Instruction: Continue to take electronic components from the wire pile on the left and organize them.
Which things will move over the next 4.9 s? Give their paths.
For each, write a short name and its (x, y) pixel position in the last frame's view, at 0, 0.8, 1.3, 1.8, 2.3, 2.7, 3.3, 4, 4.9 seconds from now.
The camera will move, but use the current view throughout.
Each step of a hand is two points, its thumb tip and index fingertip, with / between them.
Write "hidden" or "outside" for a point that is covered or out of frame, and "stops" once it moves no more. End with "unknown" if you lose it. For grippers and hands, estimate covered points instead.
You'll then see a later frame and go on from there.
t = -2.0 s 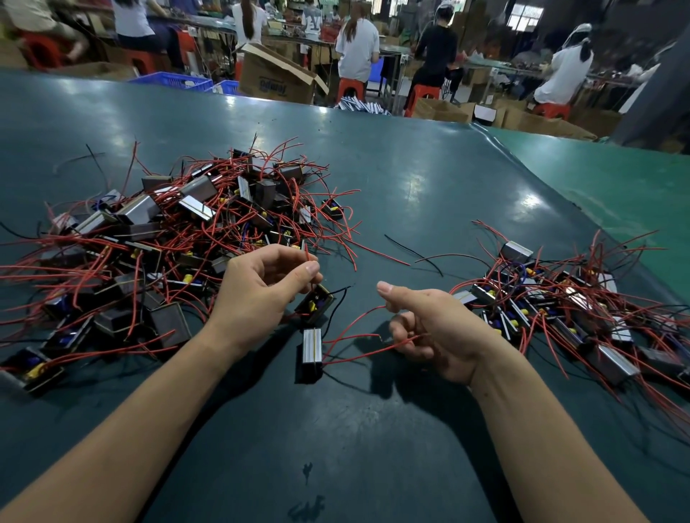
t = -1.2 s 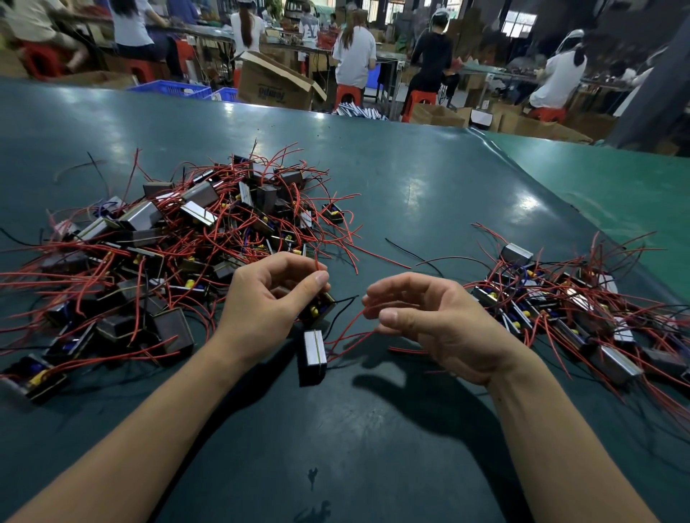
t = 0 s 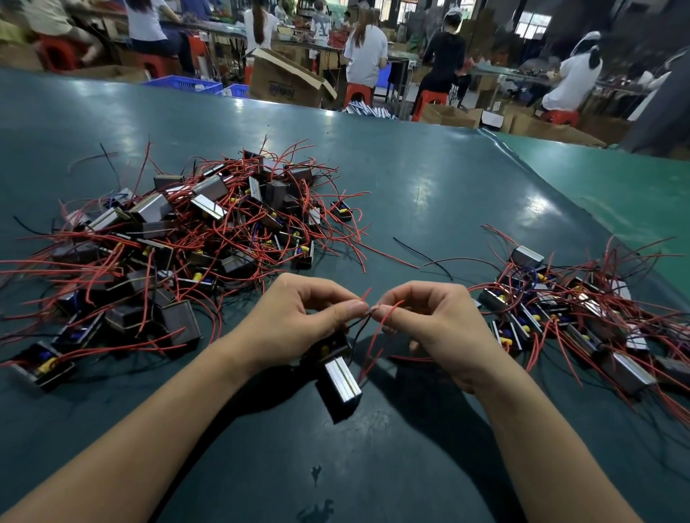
black module with yellow part: (329, 347) (328, 353) (318, 361) (311, 365) (311, 367) hidden hidden hidden hidden
left hand: (364, 309)/(367, 311) (362, 310)/(364, 317) (362, 319)/(371, 319) (354, 324)/(361, 326) (355, 322)/(360, 325) (361, 325)/(368, 328) (360, 313)/(358, 322) (361, 307)/(365, 313) (359, 312)/(363, 316)
right hand: (370, 311)/(381, 316) (370, 306)/(373, 308) (368, 311)/(369, 307) (368, 308)/(367, 304) (372, 315)/(368, 308) (376, 315)/(368, 319) (365, 296)/(374, 321) (368, 295)/(369, 300) (367, 302)/(368, 302)

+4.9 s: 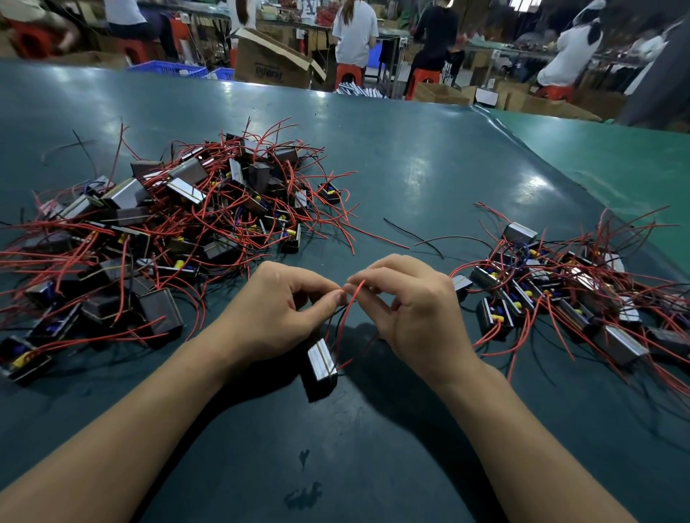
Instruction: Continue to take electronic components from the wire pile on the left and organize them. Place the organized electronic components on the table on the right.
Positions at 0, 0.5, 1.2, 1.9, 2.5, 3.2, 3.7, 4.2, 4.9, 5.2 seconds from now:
silver-sided module with red wires: (321, 362) (315, 370) (319, 372) (324, 358) (322, 359) (325, 356) (362, 338) (316, 326) (540, 284) (536, 281)
left hand: (344, 294)/(349, 298) (346, 299)/(349, 306) (348, 306)/(350, 314) (341, 288)/(340, 297) (340, 292)/(338, 301) (343, 290)/(340, 295) (367, 277)/(373, 255) (281, 234)/(287, 221) (276, 265)/(265, 236) (267, 263)/(246, 227)
right hand: (352, 283)/(353, 283) (347, 281)/(353, 304) (355, 297)/(350, 300) (371, 286)/(351, 278) (353, 284)/(353, 283) (359, 289)/(346, 278) (388, 263)/(383, 275) (297, 327)/(318, 310) (507, 257)/(532, 242) (480, 231)/(513, 215)

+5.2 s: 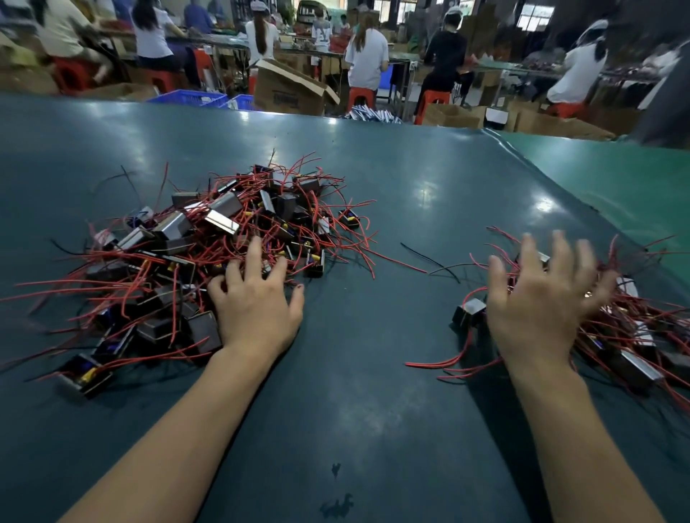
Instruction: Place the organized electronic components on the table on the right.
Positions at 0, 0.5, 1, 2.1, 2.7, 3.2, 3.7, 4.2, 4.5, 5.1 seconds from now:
black module with yellow part and red wires: (314, 263) (314, 263) (350, 279) (380, 307) (357, 322) (380, 317) (371, 315) (361, 313) (361, 313) (370, 325)
black module with blue wire: hidden hidden hidden (262, 273) (278, 301) (285, 288) (365, 304) (405, 278) (361, 288) (310, 340)
left hand: (297, 287)/(278, 254) (284, 301)/(291, 271) (282, 267)/(259, 259) (290, 292)/(274, 280) (262, 267)/(233, 245) (293, 288)/(278, 279) (360, 322)/(364, 303) (271, 293)/(274, 262) (337, 282)/(333, 273) (316, 299)/(317, 295)
right hand: (495, 259)/(526, 245) (353, 299)/(345, 265) (351, 311)/(371, 314) (395, 278)/(403, 272) (366, 324)/(364, 311) (366, 314)/(365, 304) (365, 326)/(349, 292) (412, 278)/(411, 265) (367, 299)/(371, 281) (396, 332)/(370, 330)

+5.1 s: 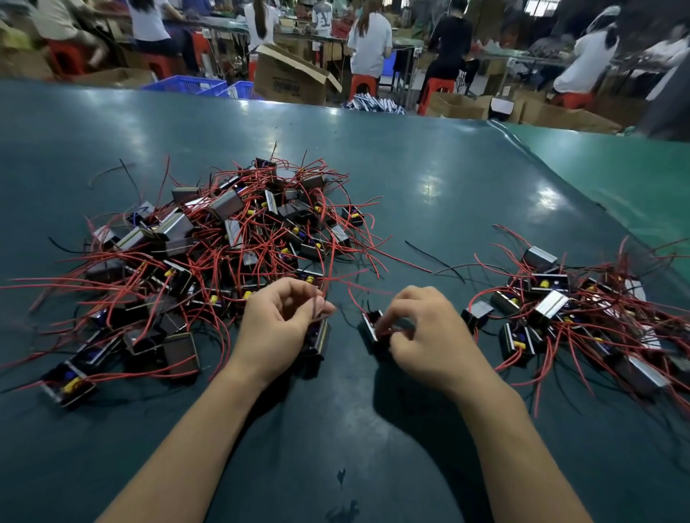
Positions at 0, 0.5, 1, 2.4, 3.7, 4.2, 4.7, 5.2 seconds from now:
black module with yellow part and red wires: (374, 328) (348, 332) (353, 356) (364, 354) (335, 369) (334, 370) (340, 369) (338, 367)
black module with blue wire: (314, 343) (319, 368) (310, 364) (318, 330) (324, 333) (323, 333) hidden hidden
left hand: (319, 301)/(320, 297) (344, 314)/(347, 320) (335, 304)/(331, 309) (368, 325)/(364, 300) (363, 328)/(366, 329) (365, 327)/(365, 335) (358, 314)/(362, 300) (346, 325)/(346, 317)
right hand: (400, 334)/(375, 333) (346, 319)/(350, 307) (341, 338)/(338, 329) (371, 296)/(362, 289) (369, 313)/(374, 327) (371, 313)/(374, 310) (377, 304)/(375, 306) (368, 302)/(370, 302)

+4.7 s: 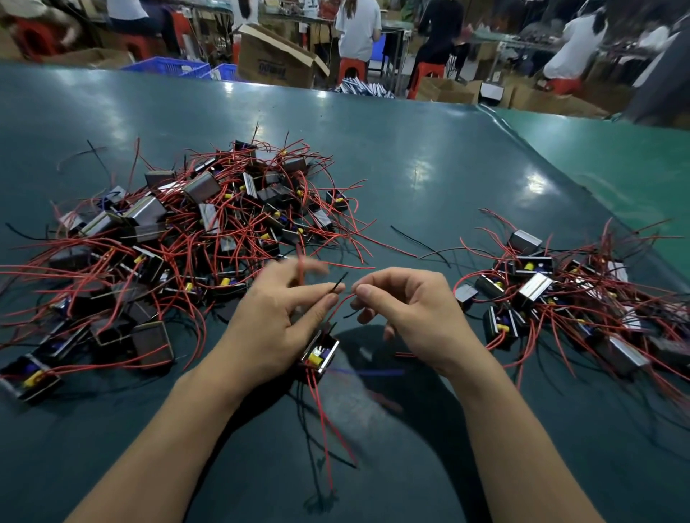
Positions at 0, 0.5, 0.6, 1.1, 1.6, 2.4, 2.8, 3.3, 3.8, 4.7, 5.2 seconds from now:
black module with yellow part and red wires: (318, 355) (317, 353) (319, 352) (323, 341) (322, 342) (322, 341) (322, 342) (321, 345) (298, 372) (305, 376) (303, 369)
left hand: (337, 298)/(342, 285) (327, 311)/(326, 302) (329, 314)/(330, 306) (320, 290)/(331, 278) (334, 296)/(342, 282) (337, 297)/(342, 291) (335, 296)/(342, 291) (333, 296)/(344, 294) (329, 305)/(337, 307) (338, 310)/(348, 309) (329, 301)/(337, 302)
right hand: (357, 288)/(354, 290) (348, 286)/(349, 286) (347, 286)/(348, 282) (353, 282)/(352, 281) (346, 285)/(345, 280) (352, 285)/(356, 280) (352, 284)/(353, 286) (349, 283)/(350, 287) (345, 296)/(338, 287) (355, 301)/(362, 312) (338, 293)/(352, 304)

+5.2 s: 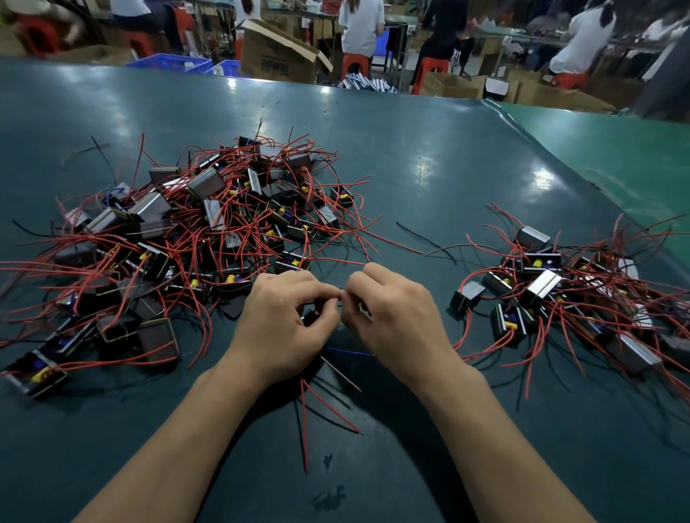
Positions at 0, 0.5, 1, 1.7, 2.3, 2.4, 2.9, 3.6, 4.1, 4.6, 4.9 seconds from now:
black module with yellow part and red wires: (309, 367) (306, 364) (310, 363) (308, 356) (314, 353) (316, 350) (319, 345) (316, 356) (320, 361) (321, 362) (308, 366)
left hand: (335, 298)/(343, 299) (333, 295)/(343, 293) (334, 297)/(344, 294) (329, 299)/(339, 296) (336, 293)/(344, 286) (336, 292)/(344, 287) (336, 290)/(347, 281) (338, 295)/(346, 290) (345, 299)/(350, 292) (344, 304)/(352, 297) (342, 282)/(346, 285)
right hand: (345, 290)/(359, 301) (351, 289)/(357, 294) (352, 281)/(364, 307) (345, 296)/(352, 300) (350, 278)/(364, 293) (346, 280)/(356, 280) (352, 276)/(357, 302) (357, 293)/(356, 287) (362, 281)/(377, 317) (361, 279)/(361, 284) (355, 285)/(355, 289)

